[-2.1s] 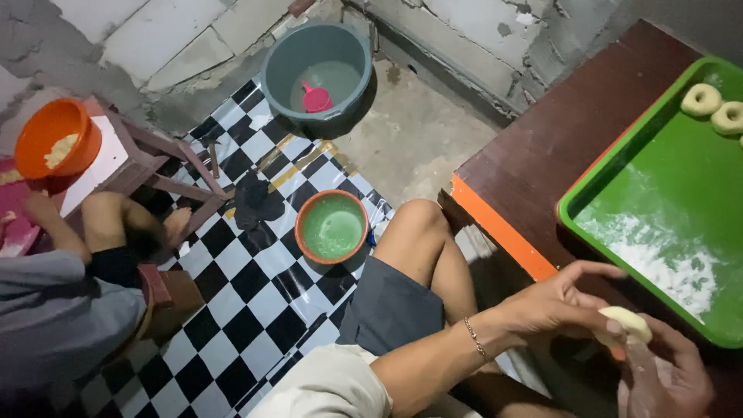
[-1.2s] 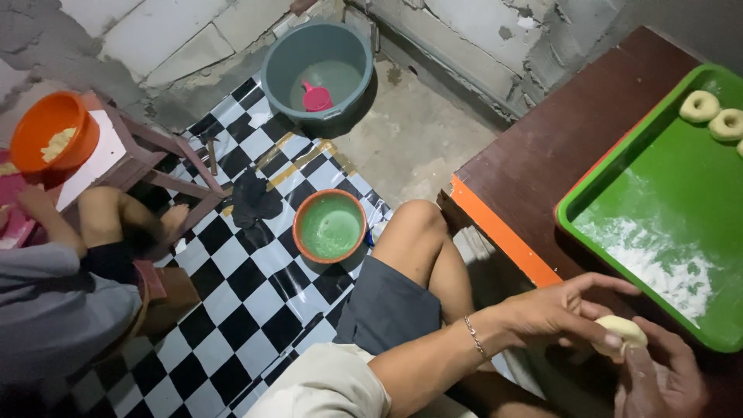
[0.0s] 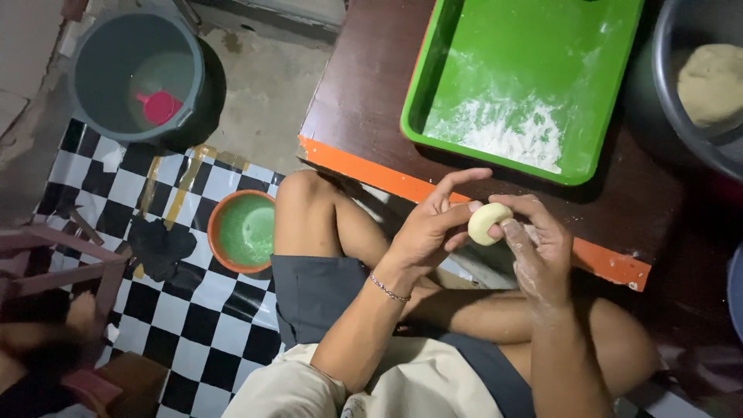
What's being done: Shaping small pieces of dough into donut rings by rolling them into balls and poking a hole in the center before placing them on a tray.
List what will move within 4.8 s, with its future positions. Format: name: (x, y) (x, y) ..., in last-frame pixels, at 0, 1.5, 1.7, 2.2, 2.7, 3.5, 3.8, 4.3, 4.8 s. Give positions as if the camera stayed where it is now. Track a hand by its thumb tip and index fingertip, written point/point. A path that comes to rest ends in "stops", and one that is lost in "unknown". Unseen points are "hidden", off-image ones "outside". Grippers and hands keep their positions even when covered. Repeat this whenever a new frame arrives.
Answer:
pale yellow dough ring: (490, 223) (490, 222) (481, 222) (490, 219) (490, 205) (484, 213) (467, 200) (486, 201) (472, 225)
left hand: (475, 208)/(480, 167) (472, 208)/(480, 165) (473, 208)/(479, 165) (478, 209)/(483, 161) (476, 202)/(472, 160) (471, 198)/(479, 166) (453, 183)/(463, 156) (463, 193)/(467, 160) (463, 194)/(479, 174)
right hand: (504, 220)/(498, 197) (506, 220)/(499, 195) (492, 224)/(492, 198) (506, 221)/(497, 193) (507, 210)/(500, 177) (500, 215)/(493, 191) (507, 216)/(529, 192) (490, 211)/(490, 195) (486, 221)/(485, 205)

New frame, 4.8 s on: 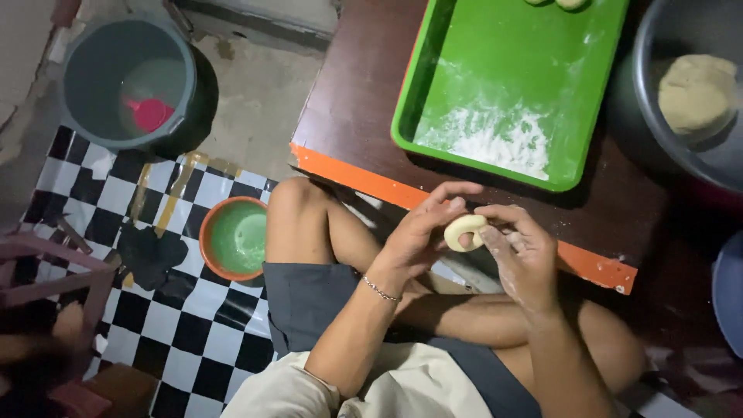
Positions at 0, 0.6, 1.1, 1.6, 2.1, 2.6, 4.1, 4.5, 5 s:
pale yellow dough ring: (466, 232) (474, 218) (473, 221) (474, 234) (471, 239) (477, 237) (472, 233) (474, 233) (473, 239)
left hand: (457, 202)/(473, 181) (463, 204)/(465, 176) (459, 221)/(467, 178) (455, 210)/(475, 175) (466, 219)/(472, 181) (466, 224)/(468, 175) (456, 205)/(465, 204) (464, 211)/(467, 204) (461, 225)/(475, 188)
right hand: (480, 228)/(479, 212) (482, 226)/(482, 200) (485, 230)/(481, 203) (493, 229)/(484, 206) (484, 229)/(474, 217) (496, 222)/(478, 211) (488, 233)/(488, 212) stops

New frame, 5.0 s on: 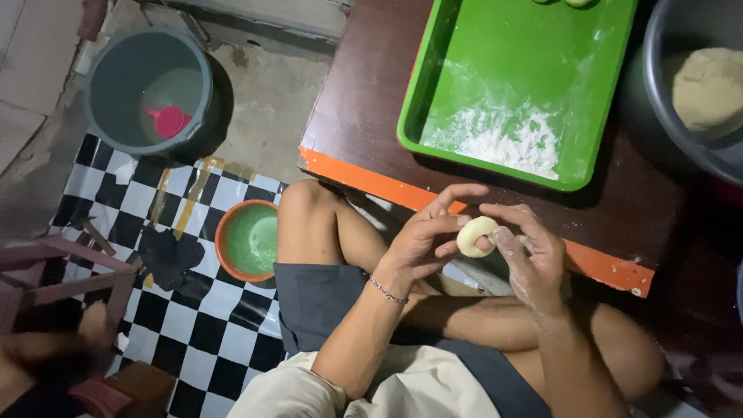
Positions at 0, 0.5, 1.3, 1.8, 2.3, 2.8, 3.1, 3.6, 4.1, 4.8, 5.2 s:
pale yellow dough ring: (477, 237) (475, 236) (480, 226) (479, 234) (480, 235) (478, 231) (480, 228) (482, 219) (487, 223) (480, 225) (478, 226)
left hand: (464, 223)/(478, 186) (465, 220)/(482, 182) (463, 218)/(476, 185) (466, 218)/(481, 190) (465, 220)/(483, 187) (467, 217)/(481, 182) (468, 215)/(476, 178) (470, 208)/(465, 170) (467, 208)/(473, 175) (463, 208)/(474, 182) (465, 212)/(471, 181)
right hand: (495, 228)/(484, 210) (491, 232)/(484, 211) (490, 236)/(497, 199) (495, 235)/(496, 210) (496, 233)/(496, 208) (492, 229)/(487, 206) (496, 232)/(497, 197) (495, 226)/(495, 197) (505, 224)/(510, 196) (494, 229)/(497, 200) (488, 228)/(487, 203)

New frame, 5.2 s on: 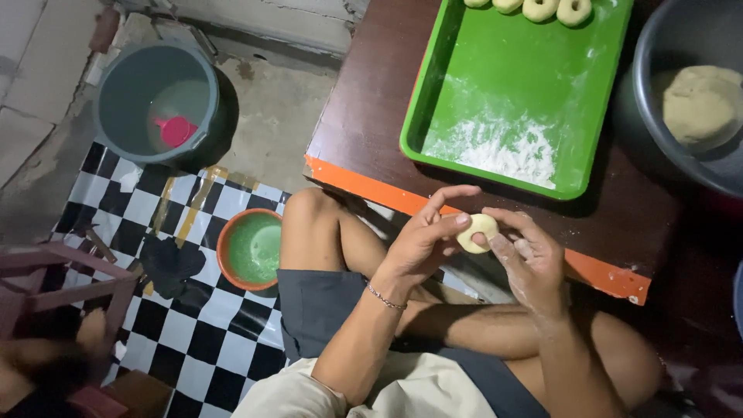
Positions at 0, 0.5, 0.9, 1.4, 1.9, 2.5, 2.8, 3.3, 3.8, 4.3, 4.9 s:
left hand: (465, 218)/(470, 189) (457, 215)/(474, 191) (456, 214)/(474, 186) (461, 220)/(482, 193) (458, 225)/(472, 192) (451, 237)/(472, 196) (456, 248)/(471, 193) (461, 220)/(477, 187) (451, 226)/(468, 179) (457, 242)/(467, 187) (448, 224)/(472, 199)
right hand: (488, 235)/(486, 210) (489, 239)/(486, 218) (488, 238)/(483, 216) (491, 238)/(488, 212) (482, 241)/(479, 218) (505, 242)/(500, 220) (504, 242)/(499, 217) (490, 239)/(488, 214) (485, 240)/(485, 215) (487, 242)/(484, 216) (488, 246)/(484, 224)

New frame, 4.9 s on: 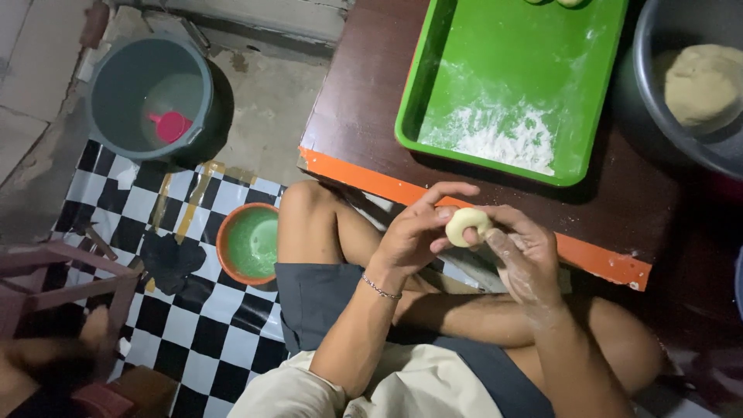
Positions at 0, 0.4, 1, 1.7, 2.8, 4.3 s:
left hand: (444, 214)/(469, 187) (454, 214)/(480, 190) (460, 215)/(478, 192) (465, 214)/(481, 190) (462, 215)/(483, 182) (460, 225)/(469, 167)

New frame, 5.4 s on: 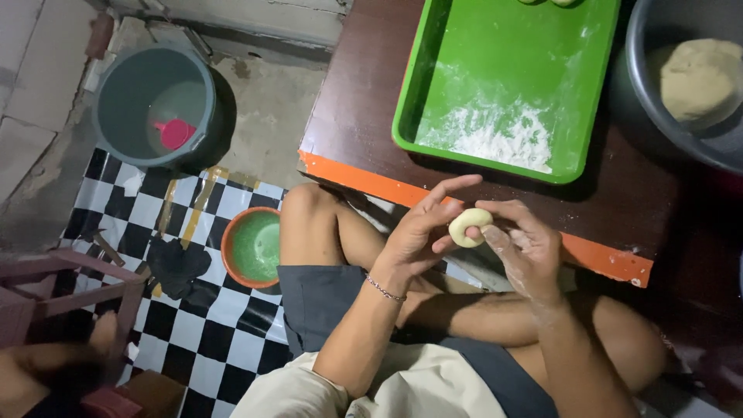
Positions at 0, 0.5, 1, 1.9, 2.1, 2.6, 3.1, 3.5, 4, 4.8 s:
left hand: (456, 202)/(472, 175) (454, 211)/(466, 173) (451, 204)/(471, 178) (457, 219)/(470, 175) (459, 220)/(469, 174) (458, 205)/(480, 185) (454, 217)/(473, 178) (458, 226)/(473, 174) (463, 221)/(472, 182) (457, 213)/(471, 184)

